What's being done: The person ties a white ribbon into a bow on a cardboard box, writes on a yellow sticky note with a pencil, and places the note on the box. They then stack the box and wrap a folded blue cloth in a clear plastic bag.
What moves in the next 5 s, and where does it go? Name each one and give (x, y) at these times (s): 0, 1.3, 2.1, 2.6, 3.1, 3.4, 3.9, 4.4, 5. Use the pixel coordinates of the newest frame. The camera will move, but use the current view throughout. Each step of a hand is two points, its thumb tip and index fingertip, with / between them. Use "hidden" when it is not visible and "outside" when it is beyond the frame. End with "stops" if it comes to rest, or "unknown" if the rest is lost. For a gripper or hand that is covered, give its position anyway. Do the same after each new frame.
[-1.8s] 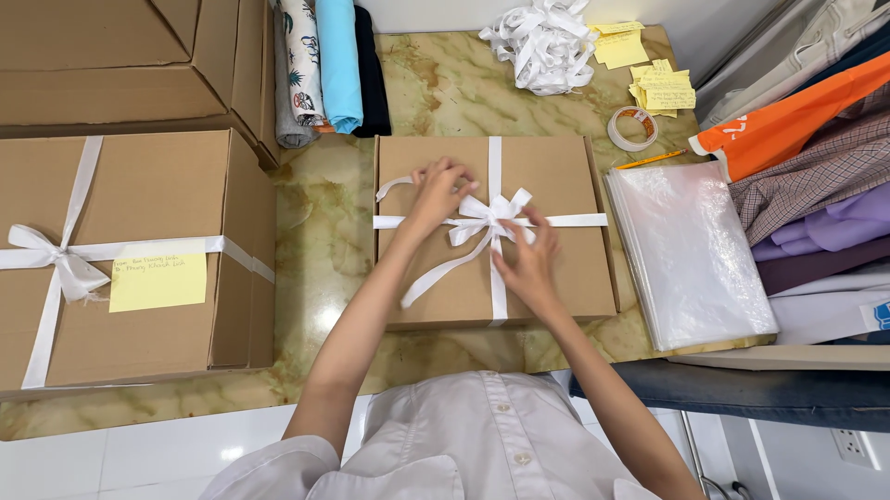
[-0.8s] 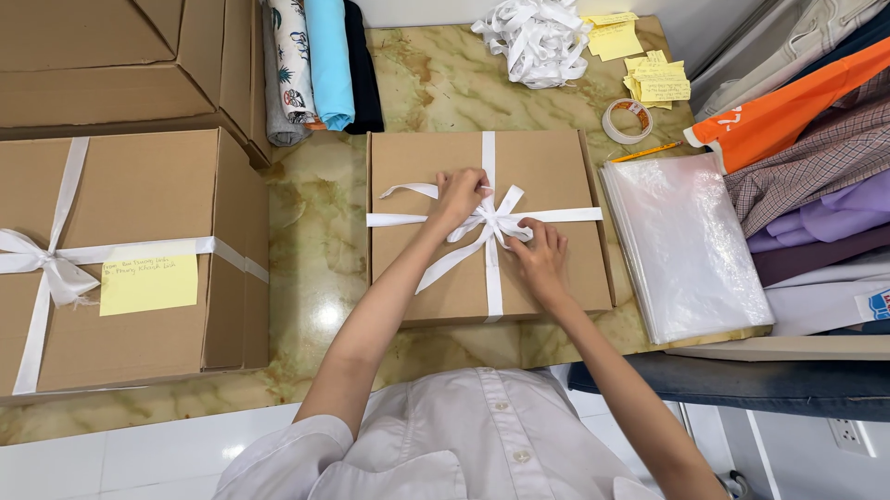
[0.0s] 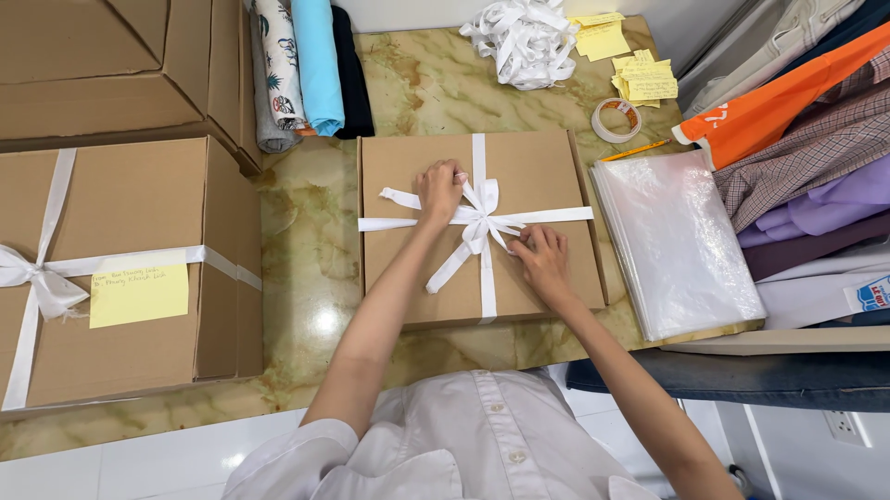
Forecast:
white ribbon bow: (483, 219) (484, 217) (478, 213) (480, 216) (485, 210) (485, 212) (492, 217) (492, 212) (497, 208)
left hand: (465, 175)/(460, 180) (440, 211)/(442, 210) (446, 197)/(443, 203) (493, 228)/(476, 212) (453, 228)/(448, 223) (466, 231)/(458, 221) (466, 239)/(461, 231) (466, 202)/(467, 203) (560, 141)/(558, 141)
right hand: (517, 249)/(515, 253) (532, 203)/(534, 203) (517, 197)/(520, 202) (508, 250)/(513, 231) (509, 240)/(509, 228) (501, 231)/(504, 227) (534, 218)/(540, 212) (584, 191)/(585, 187) (647, 159)/(644, 152)

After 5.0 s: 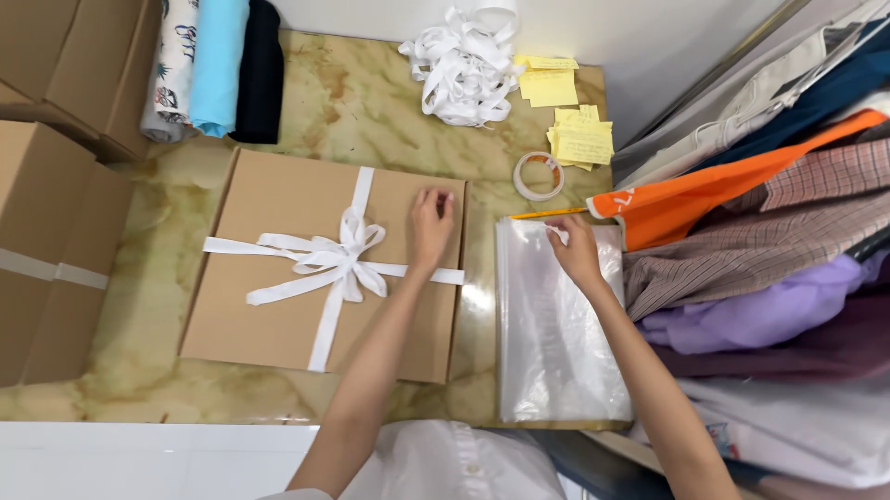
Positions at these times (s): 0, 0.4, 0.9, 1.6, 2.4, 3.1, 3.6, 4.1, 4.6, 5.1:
orange-yellow pencil: (549, 212) (536, 217) (576, 148) (593, 116) (576, 109) (600, 127) (532, 109) (548, 91) (458, 258) (432, 244)
yellow sticky note: (551, 89) (551, 89) (551, 89) (551, 89) (551, 89) (551, 89) (551, 89) (541, 90) (419, 216) (400, 223)
left hand: (449, 196)/(449, 195) (445, 162)/(443, 163) (430, 143)/(428, 152) (441, 134)/(436, 154) (444, 137)/(436, 156) (442, 133)/(438, 148) (450, 146)/(443, 159) (447, 147)/(442, 159) (427, 178)/(421, 199) (364, 215)/(362, 195)
right hand: (549, 230)/(547, 222) (545, 219)/(543, 211) (584, 139)/(575, 125) (576, 107)/(579, 113) (561, 103)/(565, 104) (574, 113)/(583, 115) (525, 135)/(537, 107) (531, 104)/(538, 104) (447, 221)/(460, 236) (417, 217)/(431, 234)

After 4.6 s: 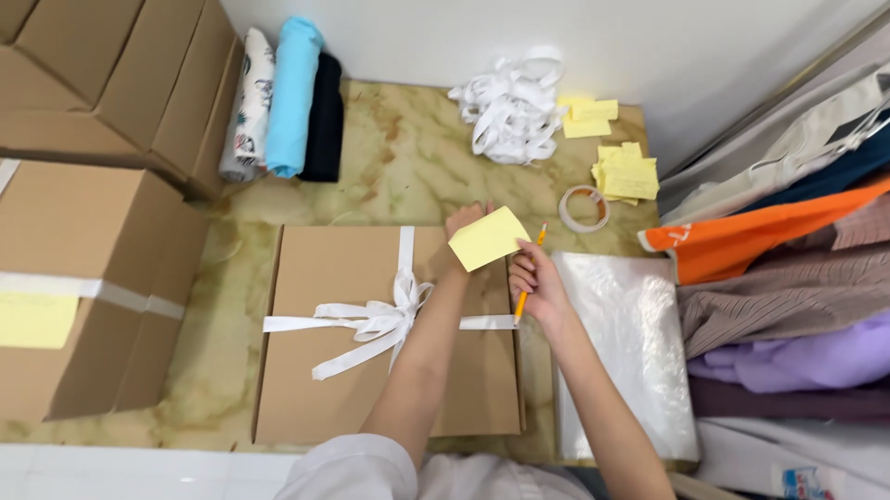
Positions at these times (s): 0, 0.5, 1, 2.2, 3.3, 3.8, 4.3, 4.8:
orange-yellow pencil: (528, 278) (504, 264) (512, 256) (501, 265) stops
yellow sticky note: (488, 237) (472, 244) (458, 265) (458, 283) (467, 283) stops
left hand: (488, 202)/(480, 221) (439, 237)/(432, 217) (442, 259)/(436, 248) (437, 261)/(436, 259) (442, 283)/(428, 259) stops
right hand: (518, 242)/(530, 257) (490, 238)/(504, 255) (524, 238)/(501, 237) (461, 249)/(463, 247) (452, 259)/(459, 271) stops

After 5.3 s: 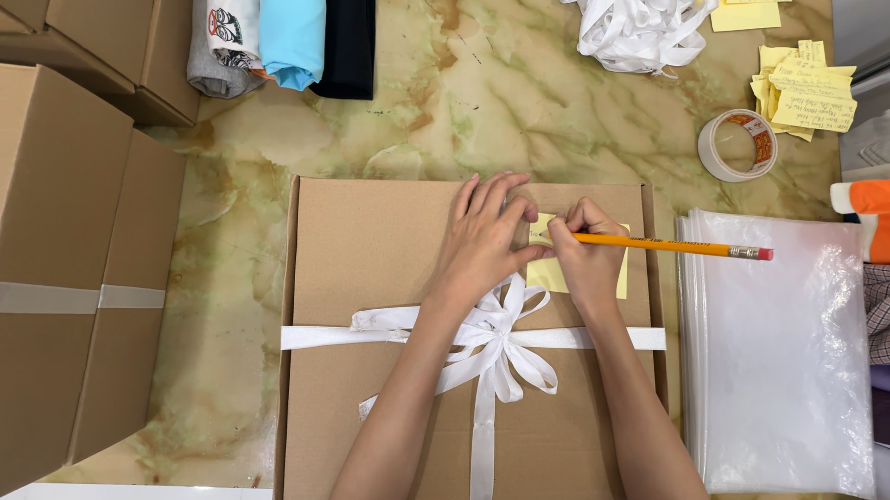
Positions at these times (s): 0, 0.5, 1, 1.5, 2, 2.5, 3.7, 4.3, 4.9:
orange-yellow pencil: (654, 244) (656, 240) (652, 238) (660, 243) (665, 240) (660, 242) (666, 245) (674, 247) (679, 244)
right hand: (561, 223)/(573, 242) (561, 223)/(573, 239) (557, 224)/(569, 241) (564, 225)/(573, 240) (566, 221)/(577, 236) (566, 224)/(578, 243) (571, 226)/(583, 243) (577, 225)/(587, 242) (581, 229)/(592, 247)

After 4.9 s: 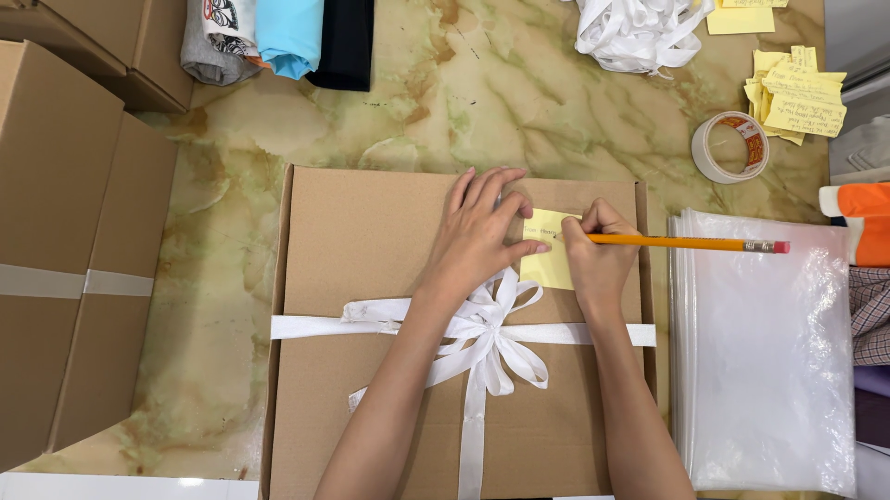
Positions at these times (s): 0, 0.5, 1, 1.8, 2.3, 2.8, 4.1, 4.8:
orange-yellow pencil: (670, 242) (678, 247) (675, 252) (678, 254) (693, 255) (687, 255) (704, 257) (699, 262)
right hand: (574, 226)/(585, 243) (581, 216)/(591, 242) (580, 225)/(592, 243) (586, 229)/(597, 248) (591, 212)/(602, 243) (592, 216)/(603, 245) (605, 228)/(615, 247) (606, 230)/(614, 252)

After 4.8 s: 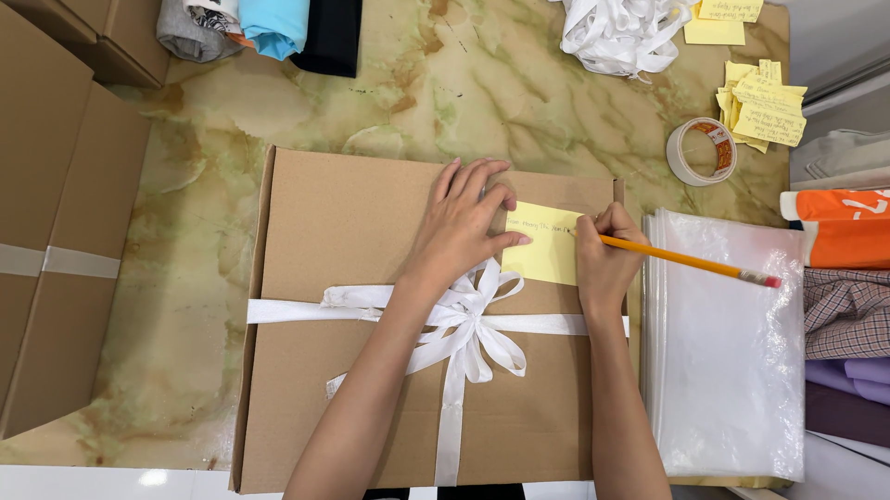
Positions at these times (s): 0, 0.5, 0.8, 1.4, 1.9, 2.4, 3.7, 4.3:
orange-yellow pencil: (673, 257) (679, 258) (680, 258) (635, 262) (615, 249) (614, 251) (631, 255) (627, 259)
right hand: (586, 224)/(594, 246) (591, 226)/(598, 246) (593, 228)/(598, 246) (537, 205)/(554, 234) (531, 209)/(542, 237) (535, 215)/(542, 241) (538, 216)/(550, 243) (542, 217)/(553, 245)

